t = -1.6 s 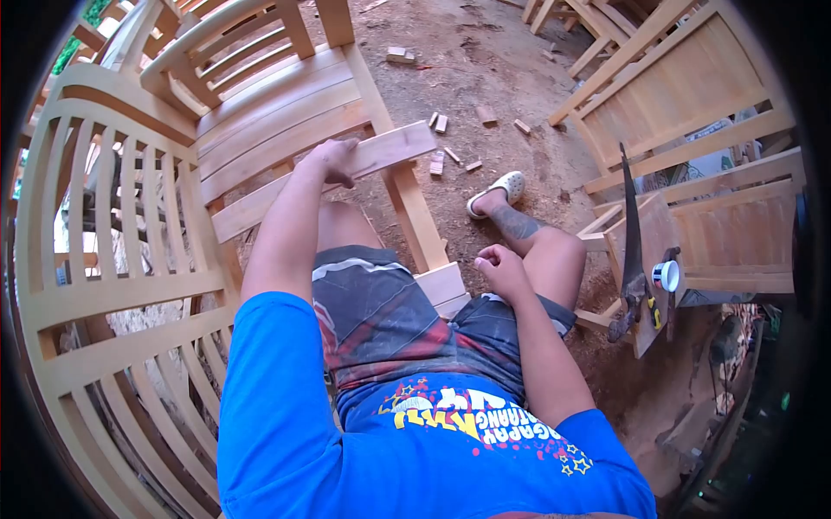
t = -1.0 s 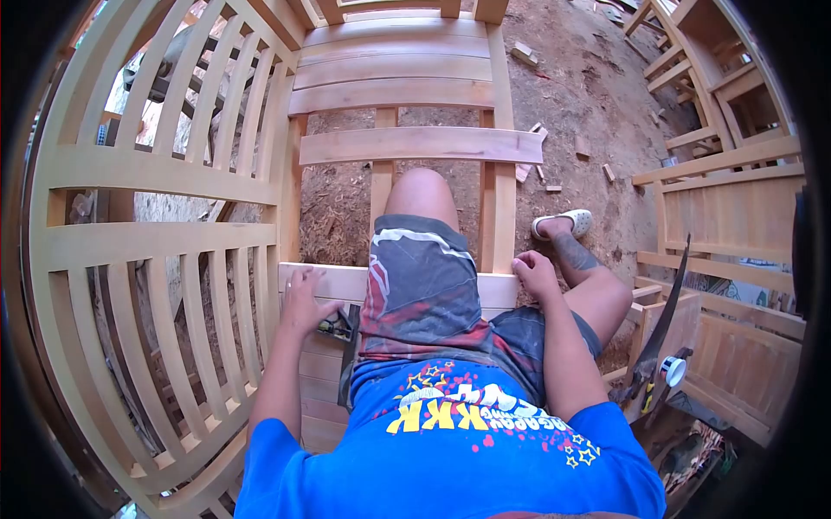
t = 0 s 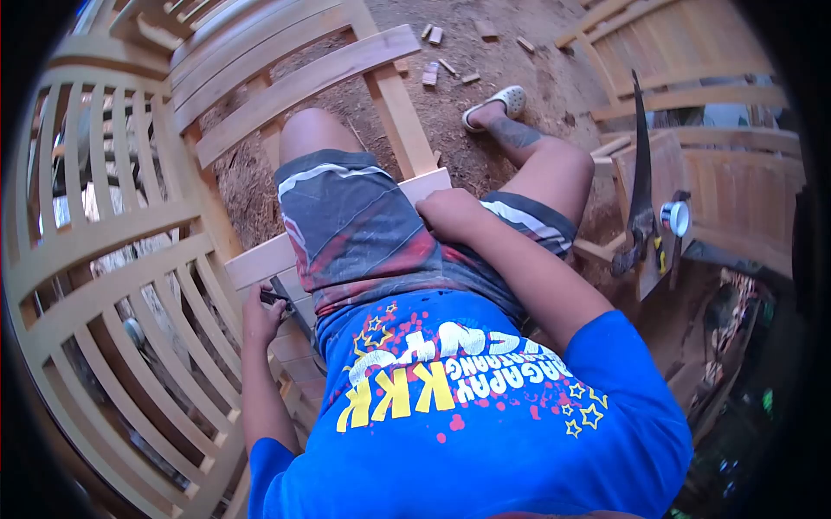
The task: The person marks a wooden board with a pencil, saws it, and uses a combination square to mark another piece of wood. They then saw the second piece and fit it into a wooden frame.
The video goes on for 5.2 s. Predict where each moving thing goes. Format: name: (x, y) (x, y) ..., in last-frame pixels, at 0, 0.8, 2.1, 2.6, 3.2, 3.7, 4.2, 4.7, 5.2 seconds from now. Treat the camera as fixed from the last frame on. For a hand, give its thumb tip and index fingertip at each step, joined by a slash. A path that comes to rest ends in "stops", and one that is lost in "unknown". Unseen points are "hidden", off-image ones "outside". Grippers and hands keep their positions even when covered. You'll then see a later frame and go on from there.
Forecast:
combination square: (288, 306) (349, 24) (398, 32) (401, 33) (401, 31) (400, 32) (399, 35) (341, 19) (261, 32)
yellow pencil: hidden (442, 146) (466, 67) (417, 31) (413, 27) (409, 25) (447, 76) (417, 194) (424, 208)
left hand: (278, 302)/(268, 289) outside (380, 32)/(376, 29) (380, 35)/(376, 30) (379, 35)/(376, 30) (381, 31)/(377, 29) (379, 33)/(374, 32) (311, 14)/(312, 14) (248, 61)/(247, 57)
right hand: (429, 223)/(430, 218) (438, 140)/(433, 143) (457, 64)/(456, 57) (413, 28)/(411, 25) (411, 31)/(410, 32) (413, 25)/(413, 23) (442, 74)/(441, 71) (422, 211)/(413, 202) (424, 225)/(421, 221)

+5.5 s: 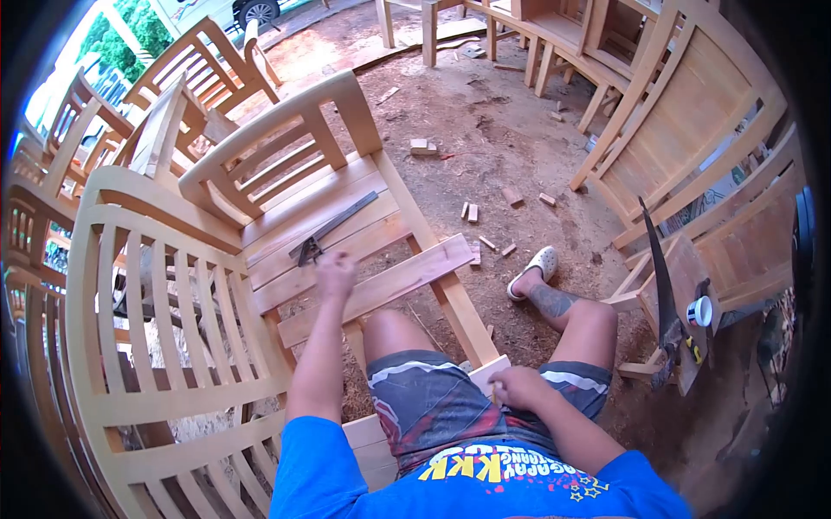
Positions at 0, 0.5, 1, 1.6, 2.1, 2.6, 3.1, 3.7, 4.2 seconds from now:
loose wooden board: (377, 291) (370, 303) (370, 307) (375, 303) (376, 304) (376, 302) (387, 299) stops
hand saw: (665, 293) (665, 293) (658, 289) (688, 262) (624, 209) (508, 297) (508, 296) (507, 290) (501, 282)
left hand: (354, 261)/(346, 256) (417, 306)/(403, 277) (419, 309)/(404, 282) (420, 308)/(403, 290) (419, 305)/(406, 284) (417, 308)/(403, 283) (442, 275)/(415, 253) (457, 244)/(425, 237) (456, 246)/(425, 238)
right hand: (497, 389)/(494, 381) (651, 365)/(667, 345) (650, 372)/(661, 366) (672, 355)/(671, 354) (630, 313)/(636, 297) (544, 365)/(553, 330) (541, 361)/(549, 325) (546, 348)/(553, 317) (536, 331)/(541, 301)

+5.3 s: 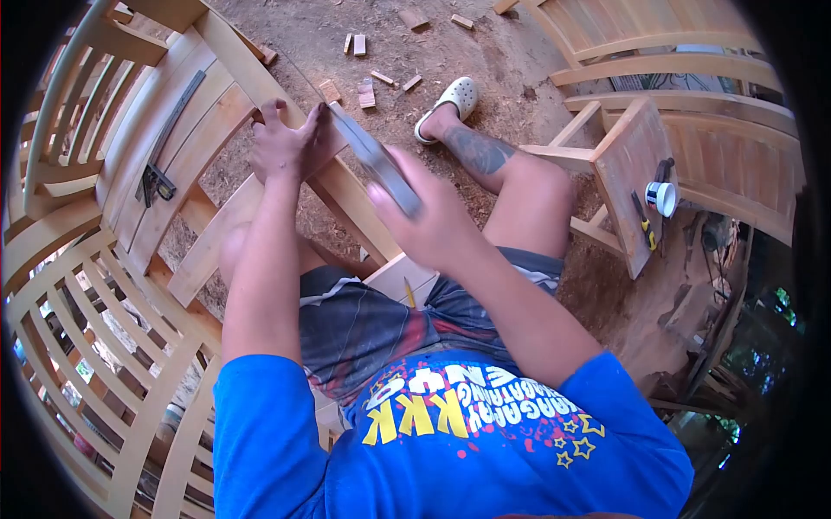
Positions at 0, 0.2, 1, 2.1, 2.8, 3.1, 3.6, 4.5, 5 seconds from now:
hand saw: (340, 118) (362, 144) (318, 110) (325, 107) (347, 137) (386, 188) (418, 231) (315, 101) (394, 187)
left hand: (323, 111)/(278, 108) (323, 110)/(277, 107) (316, 119)/(274, 113) (305, 118)/(272, 113) (305, 117)/(273, 112) (304, 119)/(271, 114) (301, 117)/(268, 114) (296, 115)/(263, 113) (292, 114)/(258, 112)
right hand: (377, 192)/(387, 152) (406, 232)/(416, 181) (357, 173)/(371, 134) (353, 171)/(365, 140) (381, 213)/(388, 172) (432, 289)/(441, 233) (469, 336)/(478, 284) (346, 160)/(353, 127) (451, 294)/(455, 240)

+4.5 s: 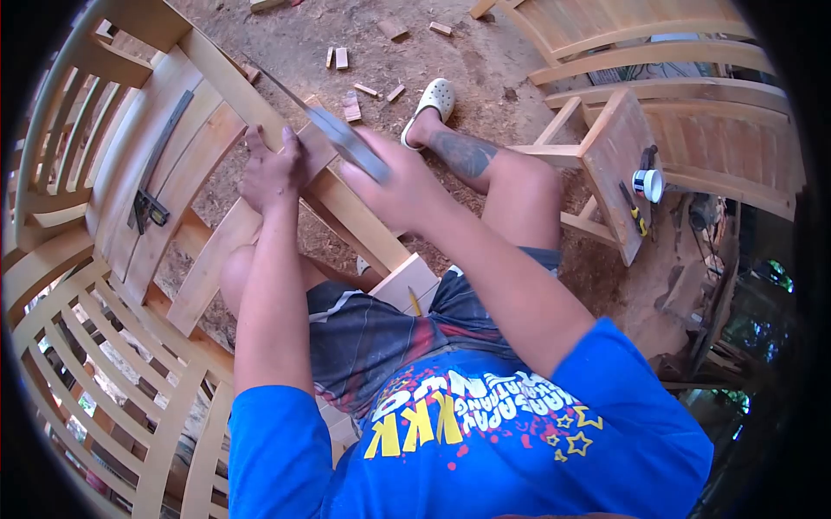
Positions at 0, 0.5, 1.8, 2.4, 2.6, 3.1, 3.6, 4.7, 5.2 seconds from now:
hand saw: (313, 115) (399, 197) (395, 195) (428, 227) (313, 108) (393, 192) (419, 225) (414, 214) (431, 237)
right hand: (349, 173)/(352, 140) (465, 297)/(464, 244) (447, 281)/(447, 228) (487, 322)/(486, 269) (330, 152)/(338, 129) (442, 272)/(442, 224) (476, 319)/(477, 265) (470, 311)/(474, 257) (496, 341)/(501, 291)

